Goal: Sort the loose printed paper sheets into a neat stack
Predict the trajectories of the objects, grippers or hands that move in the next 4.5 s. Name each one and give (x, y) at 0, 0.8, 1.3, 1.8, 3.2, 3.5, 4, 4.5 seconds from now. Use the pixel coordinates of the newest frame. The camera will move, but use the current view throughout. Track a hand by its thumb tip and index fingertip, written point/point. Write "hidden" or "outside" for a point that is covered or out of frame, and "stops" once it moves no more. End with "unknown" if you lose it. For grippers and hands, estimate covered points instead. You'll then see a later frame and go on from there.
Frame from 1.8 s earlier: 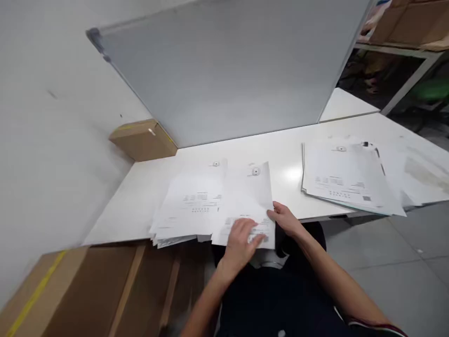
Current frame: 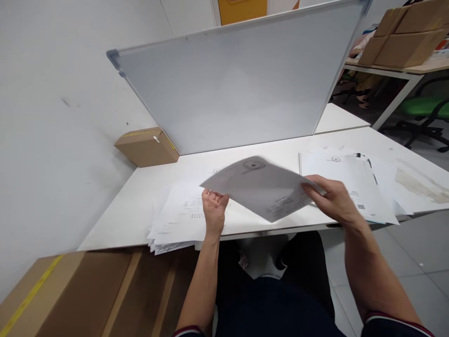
printed paper sheets: (261, 187) (269, 203) (285, 233) (290, 225) (327, 177) stops
printed paper sheet: (191, 202) (191, 202) (191, 202) (191, 202) (191, 202) (191, 202) (206, 194) (214, 205)
left hand: (228, 196)/(214, 184) (236, 208)/(238, 204) (241, 202)/(235, 194) (245, 196)/(245, 186) (218, 222)/(218, 212) (225, 220)/(222, 208) (211, 212)/(213, 213) (247, 236)/(253, 231)

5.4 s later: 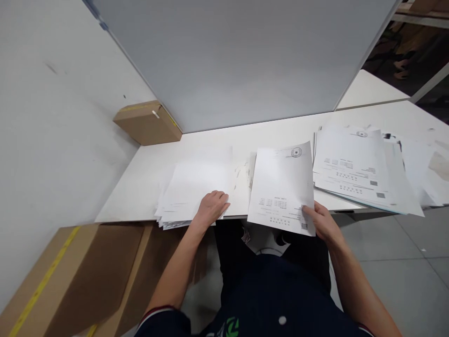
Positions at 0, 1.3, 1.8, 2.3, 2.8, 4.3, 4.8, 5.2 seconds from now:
printed paper sheet: (283, 189) (284, 191) (284, 191) (283, 191) (283, 191) (292, 194) hidden hidden
blank white paper sheets: (205, 183) (205, 183) (205, 183) (204, 186) (203, 186) (249, 182) (281, 203) (280, 205)
left hand: (227, 203)/(227, 202) (227, 206)/(226, 207) (227, 209)/(226, 205) (222, 208)/(227, 210) (215, 197)/(215, 198) (270, 214)/(276, 212) (261, 196)/(253, 181) (253, 180)/(247, 175)
right hand: (302, 206)/(297, 199) (303, 209)/(299, 203) (303, 208)/(298, 202) (303, 208)/(299, 202) (303, 208)/(298, 201) (304, 204)/(296, 204) (302, 217)/(296, 210) (302, 216)/(297, 212)

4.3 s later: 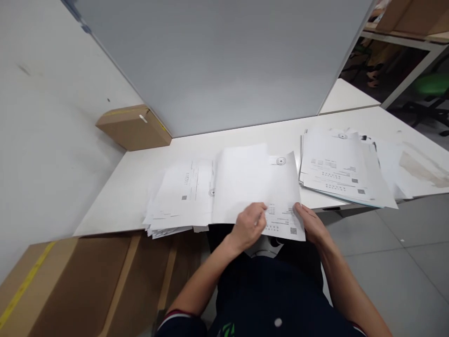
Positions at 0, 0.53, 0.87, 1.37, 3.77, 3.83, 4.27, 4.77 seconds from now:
blank white paper sheets: (240, 184) (272, 204) (271, 206) (284, 162) (300, 199) (296, 205) (286, 218) (287, 210)
left hand: (262, 215)/(267, 213) (253, 198)/(244, 184) (245, 183)/(239, 178) (229, 165)/(231, 166) (234, 177)/(236, 179) (235, 176)/(237, 179) (248, 180)/(247, 176) (246, 178)/(246, 170)
right hand: (294, 203)/(287, 204) (293, 217)/(287, 210) (293, 216)/(288, 212) (303, 190)/(298, 184) unknown

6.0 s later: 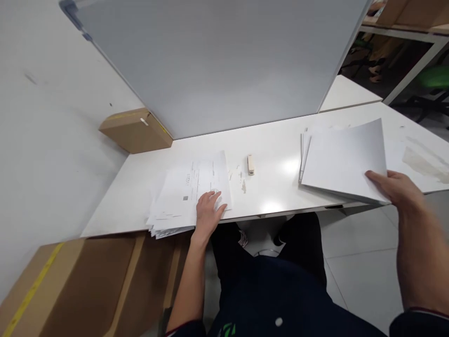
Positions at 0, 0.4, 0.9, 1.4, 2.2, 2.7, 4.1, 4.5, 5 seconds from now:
printed certificate sheets: (205, 185) (205, 185) (209, 185) (233, 195) (275, 197) (276, 196) (291, 196) (292, 187) (272, 165)
printed certificate sheets: hidden hidden hidden hidden (197, 184) (210, 189) (232, 188) (197, 186) (199, 184)
left hand: (225, 204)/(222, 192) (227, 208)/(224, 195) (214, 203)/(214, 203) (251, 236)/(254, 233) (222, 207)/(224, 204) (227, 197)/(228, 199) (249, 224)/(247, 211) (184, 213)/(195, 204) (233, 175)/(229, 163)
right hand: (369, 172)/(372, 177) (346, 185)/(346, 179) (256, 212)/(252, 214) unknown

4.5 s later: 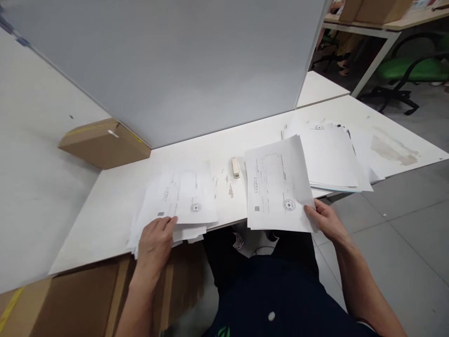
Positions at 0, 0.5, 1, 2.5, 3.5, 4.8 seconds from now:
printed certificate sheets: (278, 185) (253, 169) (244, 176) (245, 192) (264, 220) (270, 208)
left hand: (168, 230)/(180, 218) (214, 185)/(210, 171) (214, 183)/(212, 175) (221, 197)/(222, 194) (239, 210)/(241, 216) (236, 199)/(235, 191)
right hand: (306, 207)/(300, 204) (285, 197)/(278, 191) (268, 186)/(263, 182) (291, 178)/(287, 183) (285, 221)/(284, 223) (289, 215)/(285, 216)

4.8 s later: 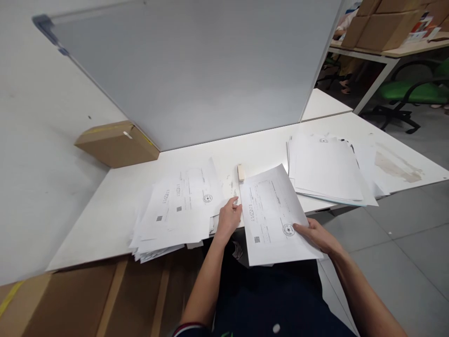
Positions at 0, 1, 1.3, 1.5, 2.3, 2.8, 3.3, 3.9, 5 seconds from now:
printed certificate sheets: (276, 215) (331, 168) (327, 166) stops
printed certificate sheets: (195, 195) (195, 195) (195, 195) (195, 195) (212, 204) (235, 212) (236, 199) (237, 203) (245, 192)
left hand: (241, 205)/(240, 197) (231, 214)/(232, 206) (214, 216)/(216, 205) (214, 214)/(218, 208) (218, 223)/(214, 230) (212, 231)/(205, 219) (214, 209)/(212, 203) (213, 214)/(210, 209) (212, 201)/(212, 201)
right hand: (294, 224)/(289, 225) (346, 189)/(342, 193) (363, 169)/(376, 161) (337, 182)/(342, 175) (249, 195)/(240, 205) (254, 209)/(249, 205) (269, 208)/(265, 209) (279, 189)/(279, 186) (290, 175)/(289, 170)

